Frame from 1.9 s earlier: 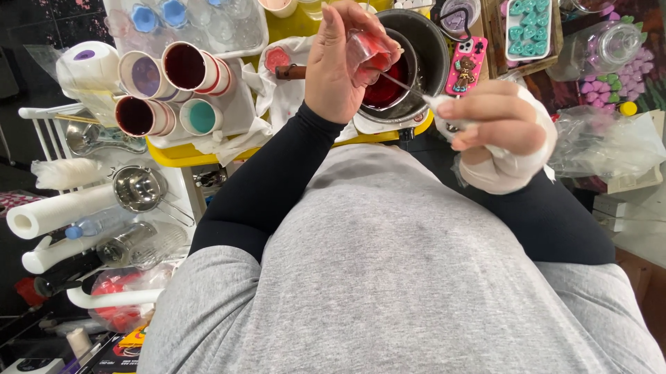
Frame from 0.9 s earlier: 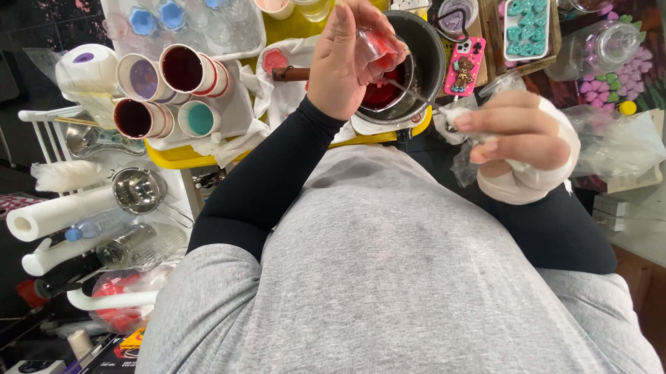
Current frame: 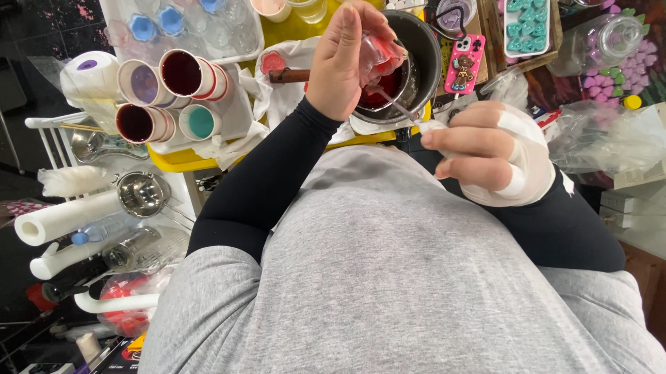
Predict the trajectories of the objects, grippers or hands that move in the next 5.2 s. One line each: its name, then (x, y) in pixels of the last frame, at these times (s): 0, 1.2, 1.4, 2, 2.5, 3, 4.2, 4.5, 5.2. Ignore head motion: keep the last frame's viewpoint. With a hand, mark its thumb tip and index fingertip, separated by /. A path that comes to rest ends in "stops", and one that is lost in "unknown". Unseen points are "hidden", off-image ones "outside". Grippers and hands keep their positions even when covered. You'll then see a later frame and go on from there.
small clear plastic cup with red residue: (379, 57) (331, 84) (321, 91) (320, 94) (324, 98) (322, 90) (329, 87) (333, 88) (338, 81)
metal spoon with white-wrapped handle: (420, 123) (411, 107) (408, 105) (414, 106) (410, 105) (437, 94) (458, 83) (468, 86) (492, 78)
left hand: (343, 14)/(379, 25) (282, 39)/(326, 50) (276, 48)/(317, 54) (278, 55)/(314, 59) (287, 60)/(319, 65) (294, 56)/(317, 57) (308, 68)/(320, 49) (312, 68)/(324, 48) (306, 53)/(324, 42)
right hand: (422, 164)/(451, 162) (413, 120)/(417, 116) (415, 120)/(423, 116) (424, 125)/(432, 122) (418, 118)/(422, 114) (455, 106)/(465, 93) (488, 80)/(500, 70) (498, 72)/(512, 61) (527, 65)/(545, 55)

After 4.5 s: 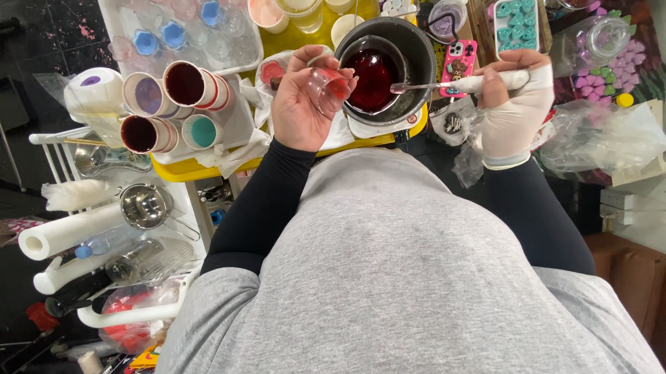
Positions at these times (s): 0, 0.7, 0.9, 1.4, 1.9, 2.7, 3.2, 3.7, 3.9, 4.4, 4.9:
small clear plastic cup with red residue: (328, 89) (333, 82) (343, 74) (369, 65) (374, 66) (373, 66) (371, 78) (372, 82) (368, 77) (368, 76) (373, 72)
metal spoon with white-wrapped handle: (461, 84) (484, 76) (502, 62) (455, 98) (401, 120) (400, 128) (391, 133) (391, 125) (391, 131) (388, 127) (400, 138)
left hand: (307, 69)/(318, 50) (301, 55)/(317, 44) (312, 42)/(329, 31) (336, 18)/(374, 23) (339, 21)/(380, 24) (336, 23)/(374, 25) (341, 22)/(383, 39) (344, 26)/(383, 45) (337, 20)/(378, 41) (334, 20)/(377, 37) (341, 12)/(383, 34)
right hand: (490, 70)/(504, 58) (519, 63)/(535, 52) (552, 56)/(568, 45) (506, 127)/(518, 108) (405, 167)/(415, 163) (408, 173)/(419, 170) (406, 178)/(406, 181) (405, 171)/(409, 171) (407, 172)/(408, 176) (401, 172)/(399, 174) (415, 179)/(416, 183)

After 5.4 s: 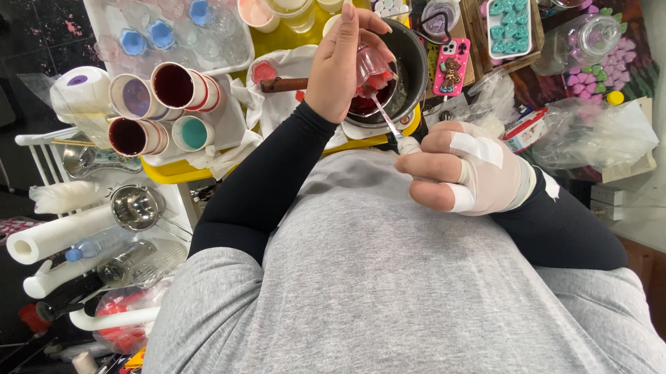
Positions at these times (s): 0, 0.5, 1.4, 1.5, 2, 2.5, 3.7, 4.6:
small clear plastic cup with red residue: (373, 70) (368, 62) (359, 60) (361, 59) (366, 60) (362, 69) (352, 72) (352, 70)
metal spoon with white-wrapped handle: (403, 140) (416, 135) (416, 115) (417, 116) (434, 105) (417, 122) (412, 125) (413, 115)
left hand: (342, 10)/(381, 30) (336, 9)/(374, 24) (322, 16)/(358, 27) (322, 15)/(357, 25) (327, 15)/(363, 28) (326, 19)/(362, 33) (314, 23)/(351, 39) (312, 23)/(350, 36)
right hand: (419, 181)/(421, 185) (423, 182)/(439, 179) (430, 139)/(452, 142) (425, 144)/(452, 147) (455, 148)/(476, 140) (431, 156)/(458, 151) (428, 157)/(457, 150) (428, 148)/(452, 139)

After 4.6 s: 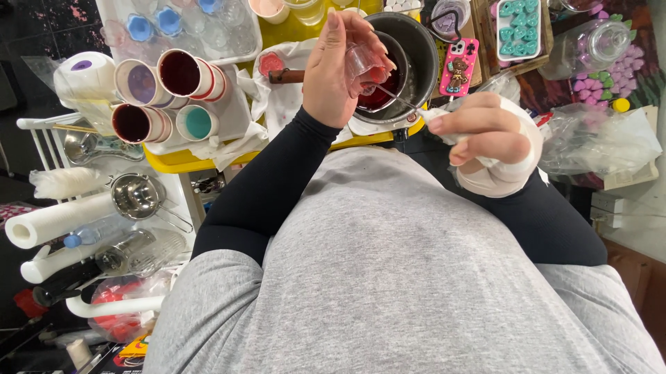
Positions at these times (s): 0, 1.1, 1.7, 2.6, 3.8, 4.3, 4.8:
small clear plastic cup with red residue: (365, 68) (365, 68) (368, 65) (373, 80) (374, 76) (379, 72) (383, 61)
metal spoon with white-wrapped handle: (427, 114) (427, 122) (441, 125) (406, 114) (396, 123) (402, 130) (421, 126)
left hand: (327, 18)/(364, 33) (329, 19)/(365, 34) (328, 19)/(368, 31) (365, 32)/(392, 56) (363, 25)/(389, 43) (369, 24)/(391, 41) (364, 11)/(391, 28)
right hand: (441, 148)/(466, 141) (444, 155)/(472, 151) (466, 171)/(491, 156) (407, 163)/(428, 160) (394, 165)/(415, 164) (404, 178)/(422, 172) (427, 173)/(452, 165)

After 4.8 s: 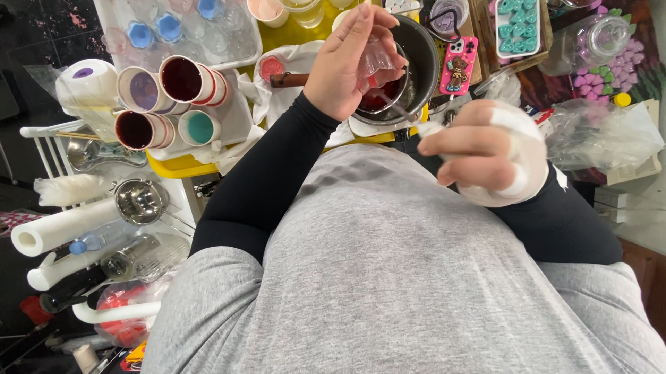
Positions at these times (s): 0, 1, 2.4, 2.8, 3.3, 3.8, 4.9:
small clear plastic cup with red residue: (381, 61) (376, 68) (370, 67) (370, 71) (374, 71) (369, 67) (364, 65)
metal spoon with white-wrapped handle: (420, 126) (425, 118) (424, 105) (397, 128) (398, 109) (412, 124) (428, 95)
left hand: (361, 12)/(389, 28) (347, 19)/(378, 24) (340, 23)/(367, 33) (341, 25)/(370, 34) (344, 23)/(374, 34) (342, 22)/(370, 33) (333, 22)/(360, 36)
right hand: (427, 172)/(452, 164) (438, 143)/(464, 144) (443, 128)/(467, 134) (396, 169)/(417, 166) (396, 148)/(418, 150) (414, 173)/(431, 166) (457, 118)/(475, 111)

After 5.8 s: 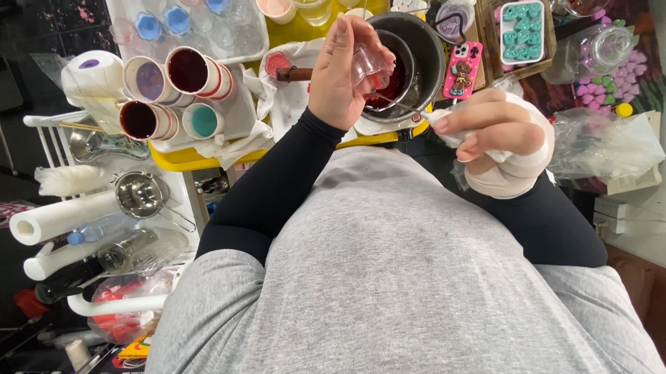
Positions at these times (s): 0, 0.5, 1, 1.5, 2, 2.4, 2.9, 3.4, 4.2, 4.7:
metal spoon with white-wrapped handle: (430, 116) (405, 107) (422, 102) (411, 120) (406, 121) (403, 110) (436, 125) (427, 107) (401, 111) (413, 118)
left hand: (339, 24)/(366, 37) (337, 23)/(367, 37) (332, 25)/(364, 37) (322, 27)/(354, 32) (331, 26)/(365, 37) (332, 28)/(366, 37) (323, 25)/(357, 32) (346, 22)/(369, 21) (355, 31)/(382, 37) (349, 27)/(376, 33)
right hand: (448, 147)/(476, 139) (418, 134)/(429, 144) (438, 127)/(462, 130) (431, 144)/(451, 144) (421, 148)/(436, 159) (411, 140)/(425, 147) (455, 155)/(483, 155) (439, 151)/(466, 145) (405, 145)/(413, 147) (422, 157)/(438, 160)

